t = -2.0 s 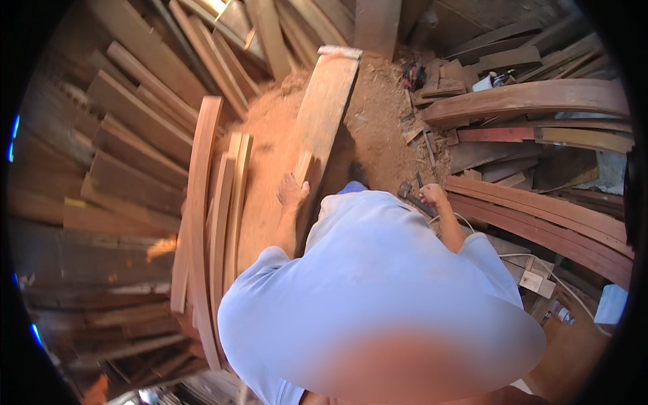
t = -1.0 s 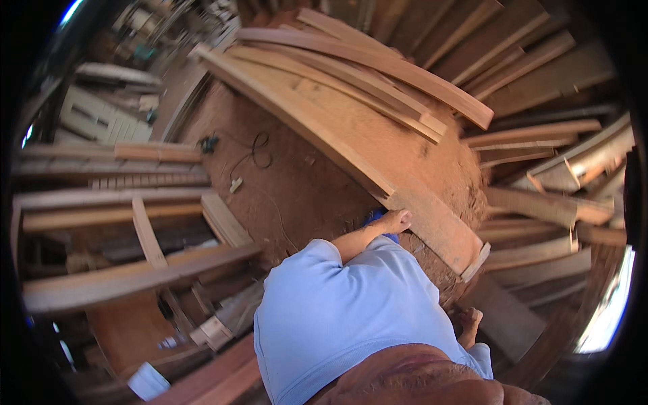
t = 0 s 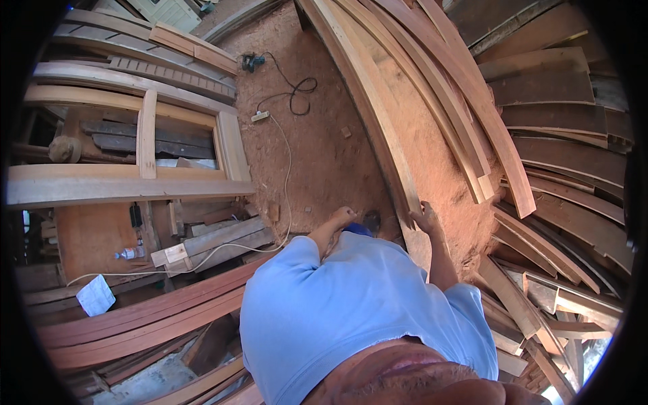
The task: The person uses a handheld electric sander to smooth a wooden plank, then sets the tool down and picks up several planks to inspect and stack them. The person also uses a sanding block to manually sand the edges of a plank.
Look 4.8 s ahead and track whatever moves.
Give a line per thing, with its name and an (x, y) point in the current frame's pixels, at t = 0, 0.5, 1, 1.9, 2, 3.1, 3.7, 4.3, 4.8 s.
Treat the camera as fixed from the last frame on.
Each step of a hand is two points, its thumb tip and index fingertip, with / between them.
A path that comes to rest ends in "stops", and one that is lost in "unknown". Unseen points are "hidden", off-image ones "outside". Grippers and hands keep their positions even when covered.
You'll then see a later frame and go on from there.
long reddish wooden plank with a pale edge: (373, 109) (373, 104) (369, 92) (375, 92) (366, 90) (349, 118) (357, 137) (352, 148) (359, 145)
left hand: (355, 215)/(352, 216) (355, 225)/(351, 227) (356, 221)/(354, 222) (374, 213)/(370, 217) (371, 214)/(368, 217) (361, 203)/(377, 204) (371, 234)/(381, 230) (376, 251)/(354, 244) (380, 249)/(361, 240)
right hand: (412, 214)/(423, 202) (404, 218)/(419, 204) (402, 215)/(415, 204) (400, 213)/(416, 199) (401, 212)/(417, 200) (374, 226)/(385, 218) (383, 247)/(387, 242) (377, 238)/(371, 239) (375, 239)/(362, 242)

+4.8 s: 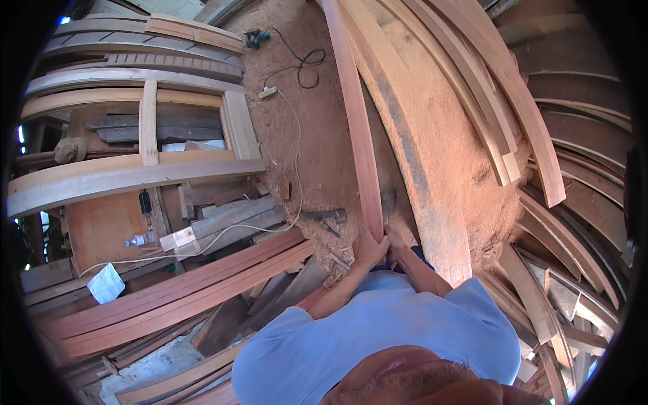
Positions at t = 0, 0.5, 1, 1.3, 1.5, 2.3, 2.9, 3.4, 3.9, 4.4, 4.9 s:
long reddish wooden plank with a pale edge: (357, 116) (345, 115) (362, 111) (377, 138) (371, 202) hidden hidden (117, 380) (163, 318) (296, 192) (326, 174)
left hand: (386, 236)/(365, 225) (371, 229)/(365, 217) (397, 227)/(404, 217) (407, 271)/(426, 220) (332, 247)/(431, 222) (137, 297)/(213, 179) unknown
right hand: (384, 223)/(369, 226) (386, 222)/(373, 224) (408, 237)/(413, 232) (429, 307)/(442, 254) (370, 342)/(460, 314) unknown

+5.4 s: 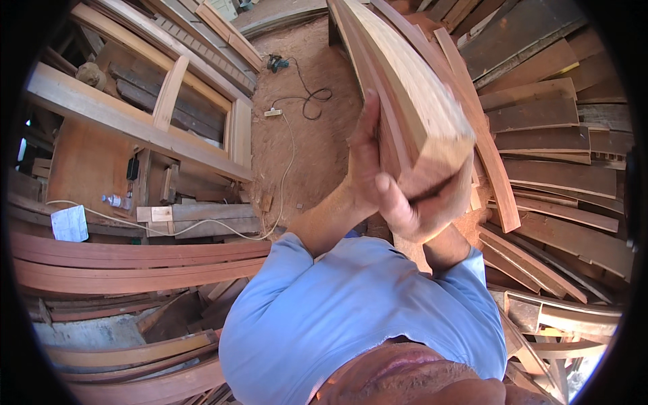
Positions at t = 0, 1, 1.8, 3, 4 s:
long reddish wooden plank with a pale edge: (397, 81) (424, 71) (416, 135) (391, 161) (388, 134)
left hand: (363, 95)/(422, 87) (379, 64)/(446, 58) (415, 172)/(438, 175) (393, 213)/(393, 192) (354, 218)/(349, 216)
right hand: (385, 181)/(468, 104) (414, 158)/(474, 75) (442, 235)/(458, 190) (403, 240)/(417, 233) (404, 238)/(420, 226)

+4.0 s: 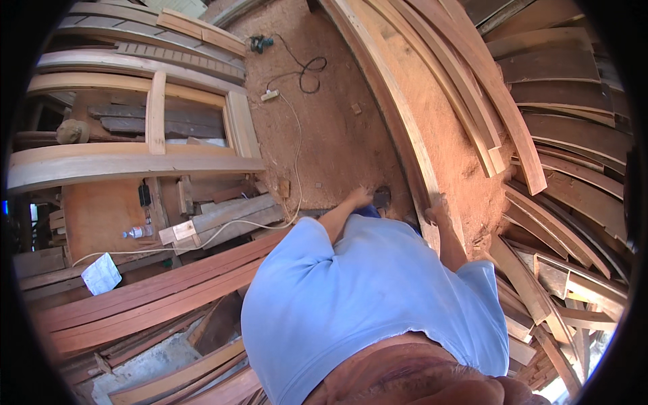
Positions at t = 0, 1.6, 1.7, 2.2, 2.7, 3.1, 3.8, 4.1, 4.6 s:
long reddish wooden plank with a pale edge: (395, 101) (351, 28) (352, 28) (363, 33) (350, 19) (345, 18) (336, 10) (335, 7) (367, 42)
left hand: (375, 197)/(369, 194) (313, 140)/(313, 143) (311, 136)/(310, 139) (329, 61)/(326, 60) (337, 5)/(330, 8) (338, 3)/(327, 4) (335, 7)/(328, 7) (335, 1)/outside (357, 32)/(371, 30)
right hand: (430, 211)/(445, 196) (369, 57)/(383, 55) (367, 59)/(381, 56) (379, 57)/(384, 56) (379, 61)/(389, 61) (377, 69)/(391, 69) (375, 73)/(388, 72) (375, 77)/(388, 76) (374, 65)/(376, 66)

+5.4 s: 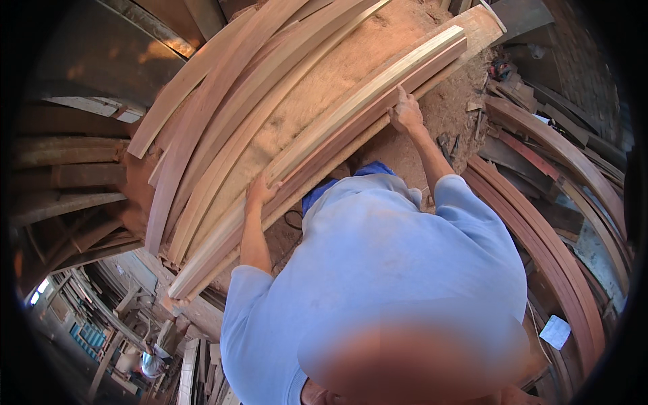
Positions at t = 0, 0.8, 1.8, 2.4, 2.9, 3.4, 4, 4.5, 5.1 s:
long reddish wooden plank with a pale edge: (334, 137) (316, 150) (280, 199) (311, 167) (366, 122) (378, 103) (434, 58) (445, 55) (392, 112)
left hand: (281, 184)/(266, 169) (286, 190)/(268, 178) (298, 189)/(281, 176) (311, 179)/(306, 160) (346, 140)/(336, 120) (356, 129)/(341, 108) (435, 69)/(424, 53) (452, 63)/(442, 43) (470, 50)/(459, 42)
right hand: (389, 110)/(400, 88) (338, 139)/(328, 125) (343, 152)/(338, 138) (339, 151)/(332, 129) (403, 156)/(409, 142) (461, 163)/(464, 163) (483, 125)/(483, 124) (494, 95)/(494, 95) (483, 23)/(477, 18)

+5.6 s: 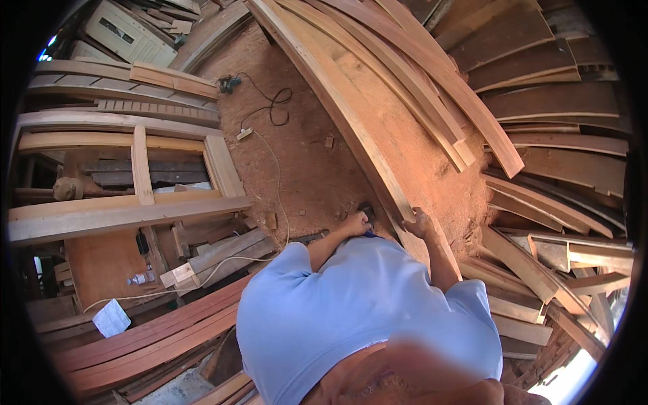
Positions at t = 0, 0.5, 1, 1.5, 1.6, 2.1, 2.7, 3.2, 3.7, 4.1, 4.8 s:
long reddish wooden plank with a pale edge: (342, 122) (353, 113) (345, 154) (349, 160) (339, 163) (316, 157) (313, 150) (355, 157) (368, 152) (365, 145) (344, 106)
left hand: (371, 227)/(366, 222) (364, 217)/(360, 213) (368, 212)/(371, 208) (349, 202)/(376, 193) (339, 193)/(373, 182) (289, 169)/(340, 127) (279, 160)/(330, 120) (366, 179)/(394, 170) (392, 196)/(399, 200) (372, 209)/(368, 211) (311, 213)/(312, 218)
right hand: (405, 224)/(417, 208) (404, 221)/(412, 209) (389, 232)/(383, 221) (393, 242)/(394, 219) (393, 257)/(398, 210) (325, 269)/(362, 171) (317, 282)/(343, 169) (420, 243)/(416, 187) (407, 216)/(415, 210) (407, 216)/(421, 207) (392, 179)/(405, 173)

